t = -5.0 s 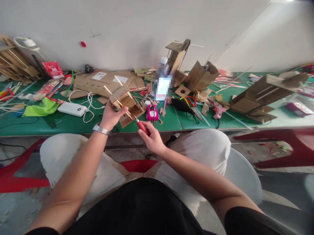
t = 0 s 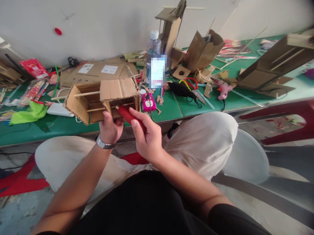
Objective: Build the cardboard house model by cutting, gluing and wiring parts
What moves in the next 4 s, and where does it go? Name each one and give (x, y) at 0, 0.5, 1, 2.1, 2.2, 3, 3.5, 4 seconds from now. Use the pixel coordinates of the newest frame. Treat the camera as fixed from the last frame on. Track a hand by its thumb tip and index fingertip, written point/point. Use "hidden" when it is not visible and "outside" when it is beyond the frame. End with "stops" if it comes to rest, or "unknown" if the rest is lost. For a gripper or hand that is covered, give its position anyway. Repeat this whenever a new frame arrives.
small cardboard house model with wooden sticks: (103, 100) (102, 100) hidden (117, 101) (117, 101) (117, 100) stops
red-handled craft tool: (130, 117) (129, 118) (136, 117) (139, 118) (139, 118) (139, 118) (139, 118) (135, 118)
right hand: (132, 121)/(127, 110) (131, 123)/(124, 112) (146, 112)/(135, 110) (146, 112)/(139, 111) (146, 111)/(139, 111) (148, 112)/(140, 113) (148, 113)/(139, 112) (144, 118)/(136, 113)

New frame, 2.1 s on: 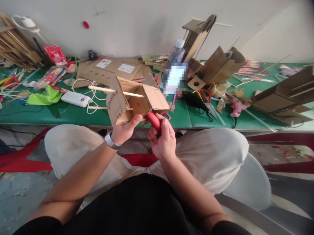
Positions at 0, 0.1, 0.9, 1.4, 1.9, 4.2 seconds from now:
small cardboard house model with wooden sticks: (135, 101) (135, 101) (135, 100) (135, 100) (133, 99) (119, 93)
left hand: (139, 115)/(134, 104) (139, 116)/(134, 103) (138, 117)/(135, 111) (139, 117)/(135, 103) (130, 110)/(128, 101) (127, 100)/(120, 88)
right hand: (163, 116)/(154, 115) (164, 116)/(154, 115) (166, 117)/(155, 116) (166, 118)/(155, 115) (161, 122)/(152, 116) (160, 125)/(156, 119)

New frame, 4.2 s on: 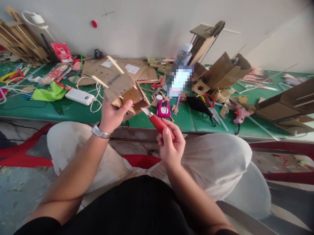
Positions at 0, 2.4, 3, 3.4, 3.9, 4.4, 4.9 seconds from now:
small cardboard house model with wooden sticks: (125, 93) hidden (142, 103) stops
red-handled craft tool: (158, 123) (157, 108) (158, 109) (158, 108) (158, 107) (158, 109) (147, 118)
right hand: (165, 128)/(161, 121) (155, 108)/(153, 105) (155, 105)/(156, 106) (157, 104)/(158, 104) (158, 105)/(159, 105) (156, 109)/(158, 104) (144, 122)/(141, 114)

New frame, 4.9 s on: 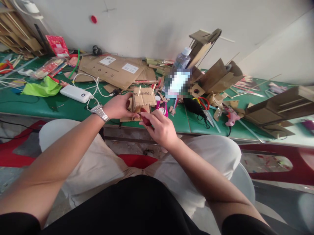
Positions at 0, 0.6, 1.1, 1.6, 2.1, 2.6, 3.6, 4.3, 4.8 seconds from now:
red-handled craft tool: (146, 117) (171, 108) (185, 108) (177, 112) (165, 117) (163, 118) (159, 123) (162, 121) (160, 122)
left hand: (139, 117)/(135, 100) (136, 114)/(134, 99) (111, 92)/(111, 101) (133, 121)/(130, 126) (146, 141)/(152, 138) (147, 141)/(152, 138) (151, 124)/(147, 124) (146, 122)/(148, 124) (149, 125)/(146, 124)
right hand: (143, 122)/(140, 114) (179, 104)/(175, 101) (188, 110)/(188, 107) unknown

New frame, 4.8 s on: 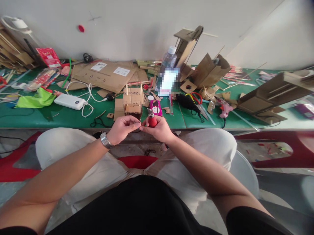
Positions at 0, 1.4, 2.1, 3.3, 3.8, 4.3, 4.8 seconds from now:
red-handled craft tool: (152, 121) (153, 121) (151, 123) (152, 120) (147, 120) (144, 116) (145, 115)
thin black string: (141, 125) (140, 125) (139, 125) (141, 122) (137, 118) (134, 115) (136, 115)
left hand: (142, 124)/(140, 124) (142, 120)/(136, 128) (139, 117)/(131, 133) (141, 122)/(140, 123) (138, 114)/(136, 118) (137, 111)/(132, 114) (137, 116)/(134, 115)
right hand: (138, 128)/(148, 127) (139, 128)/(149, 126) (139, 128)/(147, 127) (137, 125)/(147, 124) (140, 120)/(139, 117) (139, 116)/(135, 111) (140, 116)/(136, 111)

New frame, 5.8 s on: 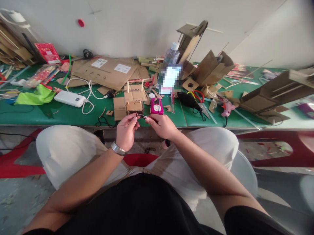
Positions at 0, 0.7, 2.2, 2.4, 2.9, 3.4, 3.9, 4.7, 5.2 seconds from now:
red-handled craft tool: (151, 120) (150, 122) (148, 126) (148, 126) (146, 125) (143, 130) (144, 131) (142, 130) (138, 127)
left hand: (139, 117)/(136, 114) (138, 117)/(137, 115) (139, 117)/(140, 114) (139, 117)/(140, 116) (140, 116)/(140, 118) (140, 117)/(140, 120) (142, 121)/(142, 123) (139, 117)/(139, 119) (135, 116)/(136, 118)
right hand: (145, 118)/(151, 126) (143, 122)/(140, 115) (145, 121)/(139, 118) (145, 121)/(140, 118) (143, 123)/(143, 118) (169, 93)/(167, 93) (171, 92)/(169, 88) (172, 89)/(170, 86) (136, 125)/(137, 118)

